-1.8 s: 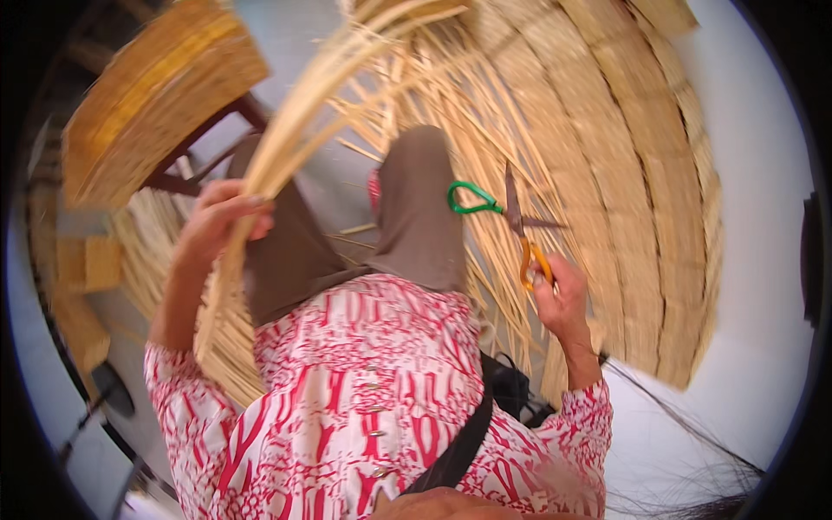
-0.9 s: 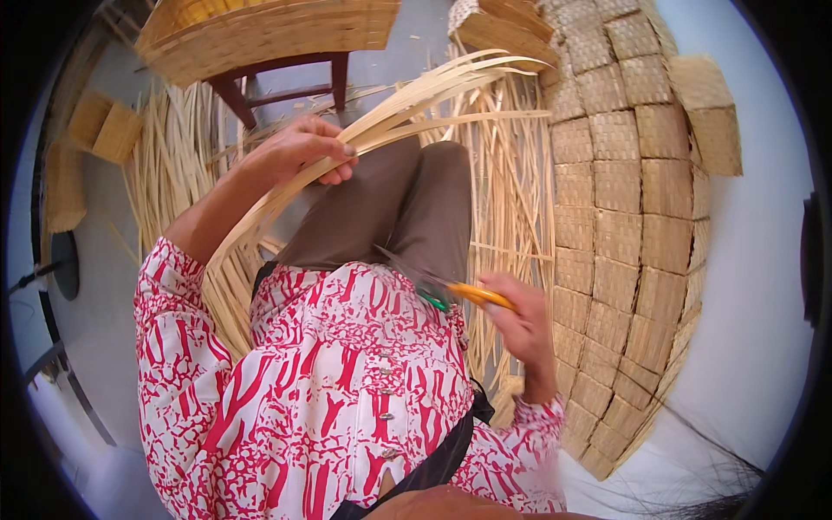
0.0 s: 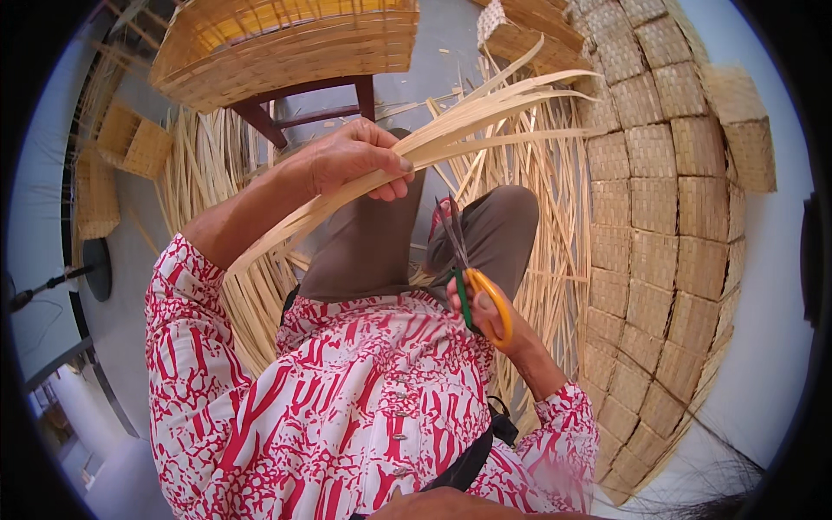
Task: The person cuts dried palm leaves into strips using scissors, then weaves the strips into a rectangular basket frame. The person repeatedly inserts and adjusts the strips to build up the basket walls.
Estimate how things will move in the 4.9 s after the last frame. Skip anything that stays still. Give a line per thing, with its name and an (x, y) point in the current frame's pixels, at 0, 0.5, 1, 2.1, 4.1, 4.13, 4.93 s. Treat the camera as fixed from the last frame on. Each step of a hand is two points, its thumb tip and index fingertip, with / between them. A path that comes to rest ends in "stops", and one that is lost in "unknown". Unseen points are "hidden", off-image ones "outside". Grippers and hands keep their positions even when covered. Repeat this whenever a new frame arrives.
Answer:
scissors with green and orange handles: (465, 270) (435, 238) (402, 257) (394, 267) (410, 279) stops
bundle of dried palm leaf strips: (403, 156) (400, 174) (370, 210) (346, 230) (368, 264) stops
left hand: (411, 163)/(412, 175) (413, 182)/(407, 192) (385, 214)/(380, 223) (362, 231)/(357, 248) (386, 261)/(386, 285) stops
right hand: (468, 300)/(450, 282) (420, 262)/(433, 247) (387, 281)/(403, 277) (384, 286)/(393, 294) (405, 295)/(420, 300) (405, 296)/(420, 300) (400, 293)/(406, 300)

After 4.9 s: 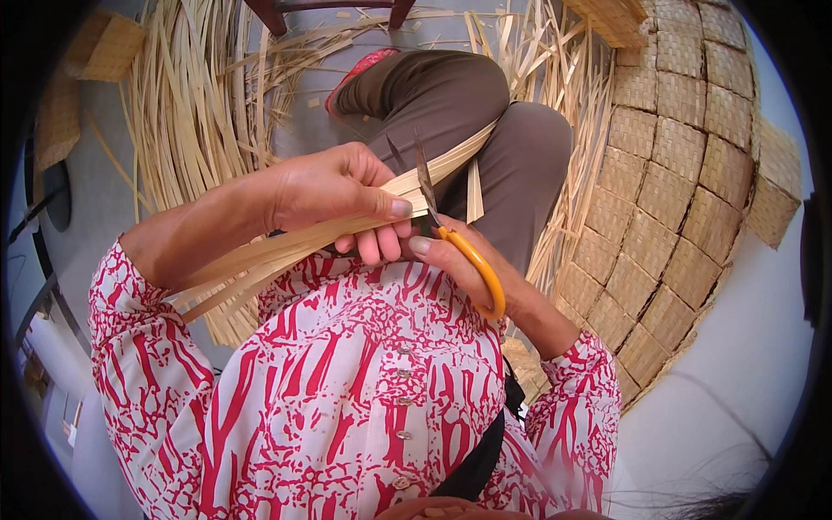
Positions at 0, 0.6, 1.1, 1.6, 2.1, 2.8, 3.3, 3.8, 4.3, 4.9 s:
scissors with green and orange handles: (441, 229) (438, 230) (475, 217) (445, 240) stops
bundle of dried palm leaf strips: (380, 208) (313, 222) (264, 194) (283, 185) (436, 63) hidden (769, 98) (780, 145) hidden hidden
left hand: (415, 208)/(404, 234) (397, 199)/(388, 224) (337, 160)/(328, 184) (361, 148)/(351, 171) (454, 84)/(444, 90) unknown
right hand: (418, 243)/(418, 246) (415, 246)/(430, 256) (477, 235)/(509, 215) (503, 182)/(504, 151) (487, 141)/(488, 135) unknown

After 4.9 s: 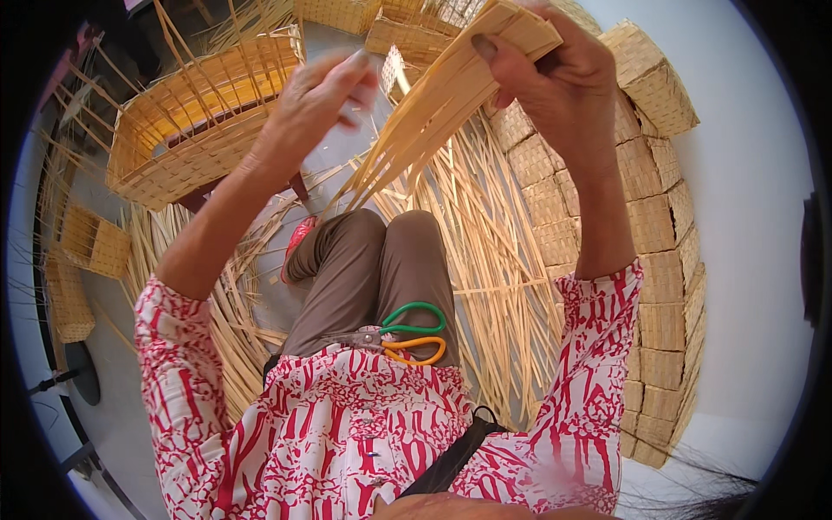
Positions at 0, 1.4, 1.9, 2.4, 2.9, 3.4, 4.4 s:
scissors with green and orange handles: (381, 339) (381, 339) (381, 339) (381, 339) (381, 339) (387, 336) (395, 312)
bundle of dried palm leaf strips: (445, 94) (337, 206) (368, 253) (359, 257) (348, 260) (295, 271) (301, 284)
left hand: (372, 60)/(381, 78) (316, 276)/(326, 262) (326, 337)/(345, 320) (346, 300)/(352, 290) (343, 285)/(349, 293) (288, 299)/(294, 305) (292, 307)/(300, 311)
right hand: (480, 47)/(487, 10) (343, 273)/(350, 250) (360, 245)/(332, 228) (343, 250)/(331, 250) (342, 271)/(335, 260) (420, 344)/(411, 319) (394, 348)/(384, 313)

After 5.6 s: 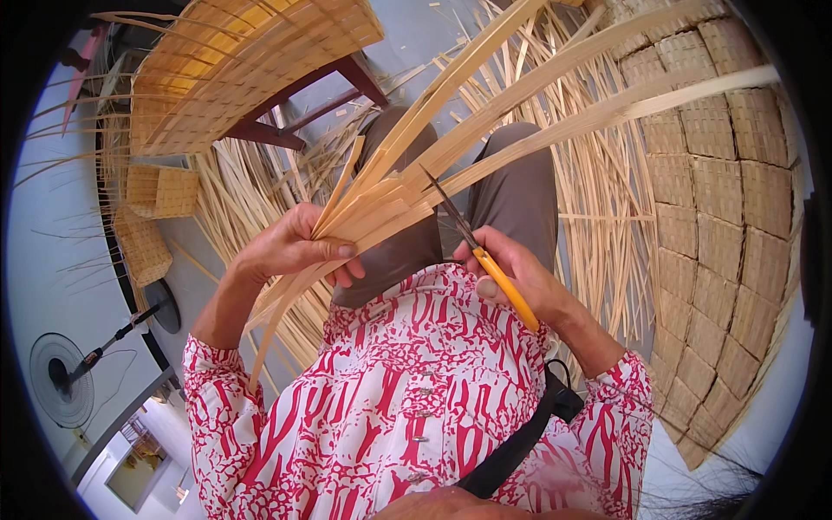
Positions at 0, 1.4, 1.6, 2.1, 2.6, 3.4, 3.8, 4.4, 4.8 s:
scissors with green and orange handles: (477, 250) (467, 250) (466, 247) (437, 258) (422, 258) (405, 262) (407, 268) (406, 262) (413, 270)
bundle of dried palm leaf strips: (364, 218) (365, 225) (365, 221) (340, 229) (334, 232) (311, 240) (311, 248) (316, 250) (317, 255)
left hand: (352, 250)/(359, 253) (355, 253)/(359, 256) (352, 254)/(356, 258) (330, 260)/(328, 271) (325, 261)/(325, 269) (301, 268)/(299, 280) (303, 276)/(301, 289) (313, 280)/(317, 287) (316, 282)/(316, 297)
right hand: (463, 289)/(463, 259) (461, 290)/(456, 251) (467, 288)/(450, 254) (427, 279)/(445, 278) (423, 282)/(428, 280) (399, 290)/(396, 290) (403, 290)/(417, 291) (391, 294)/(417, 290) (406, 290)/(418, 292)

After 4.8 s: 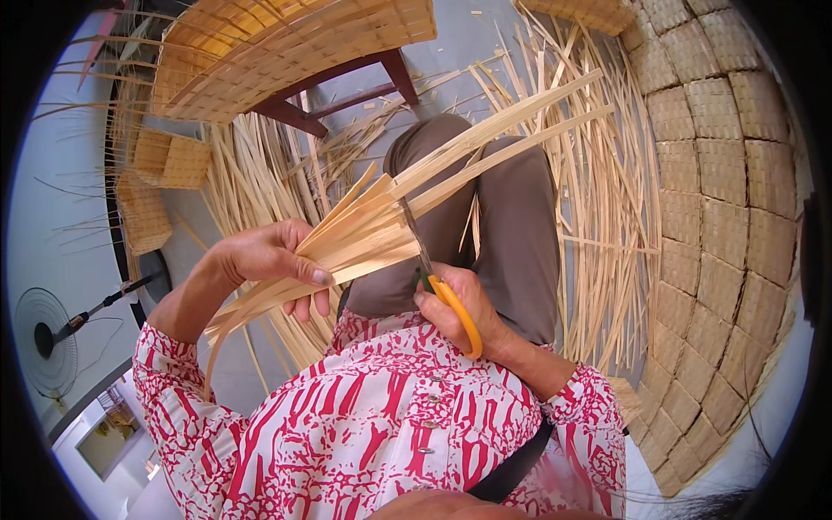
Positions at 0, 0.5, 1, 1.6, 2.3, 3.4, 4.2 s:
scissors with green and orange handles: (432, 277) (432, 266) (435, 277) (443, 280) (460, 314) (528, 258) (560, 242)
bundle of dried palm leaf strips: (333, 248) (335, 248) (334, 254) (333, 261) (308, 256) (396, 213) (308, 235)
few loose palm leaf strips: hidden hidden hidden hidden (460, 210) (420, 237) (482, 170)
left hand: (329, 277)/(326, 293) (332, 278)/(326, 294) (331, 278)/(332, 290) (332, 285)/(332, 299) (304, 279)/(315, 285) (437, 234)/(424, 214) (330, 290)/(359, 247)
right hand: (422, 297)/(432, 300) (415, 295)/(422, 292) (416, 296)/(441, 309) (421, 303)/(450, 292) (446, 327)/(473, 319) (522, 263)/(539, 265) (600, 211)/(624, 188)

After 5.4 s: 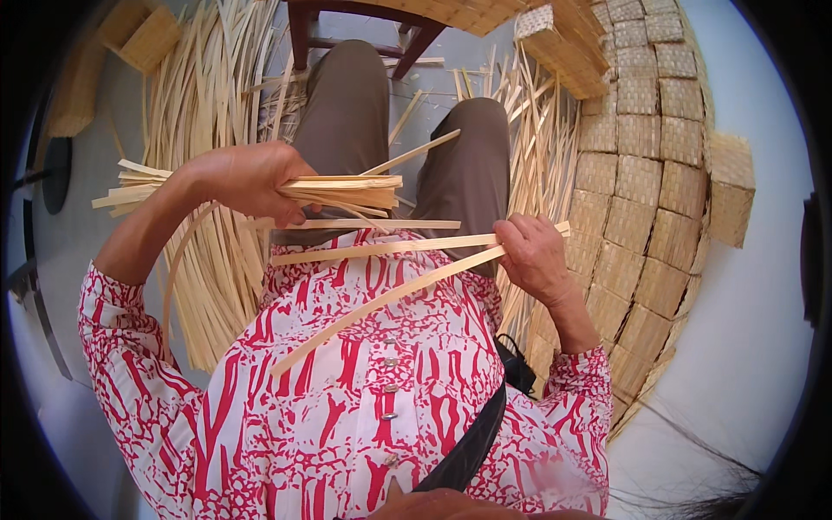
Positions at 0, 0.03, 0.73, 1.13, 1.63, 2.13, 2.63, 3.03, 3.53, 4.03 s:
bundle of dried palm leaf strips: (286, 190) (284, 192) (248, 211) (267, 145) (310, 110) (391, 158) (375, 164) (382, 177) (388, 182) (380, 179)
few loose palm leaf strips: (422, 260) (421, 260) (394, 263) (360, 310) (366, 244) (367, 258) stops
left hand: (295, 226)/(305, 213) (293, 229)/(304, 216) (273, 221)/(269, 202) (265, 198)/(265, 184) (311, 146)/(318, 124) (485, 199)/(485, 189) (465, 211)/(487, 172) (354, 139)/(359, 128) (363, 150)/(376, 131) (357, 118)/(350, 118)
right hand: (498, 247)/(504, 237) (498, 245)/(504, 235) (467, 246)/(474, 234) (430, 283)/(438, 272) (438, 252)/(444, 222) (400, 271)/(400, 236) (467, 244)/(468, 224) (480, 190)/(484, 182) (490, 187)/(497, 183) (482, 180)/(482, 174)

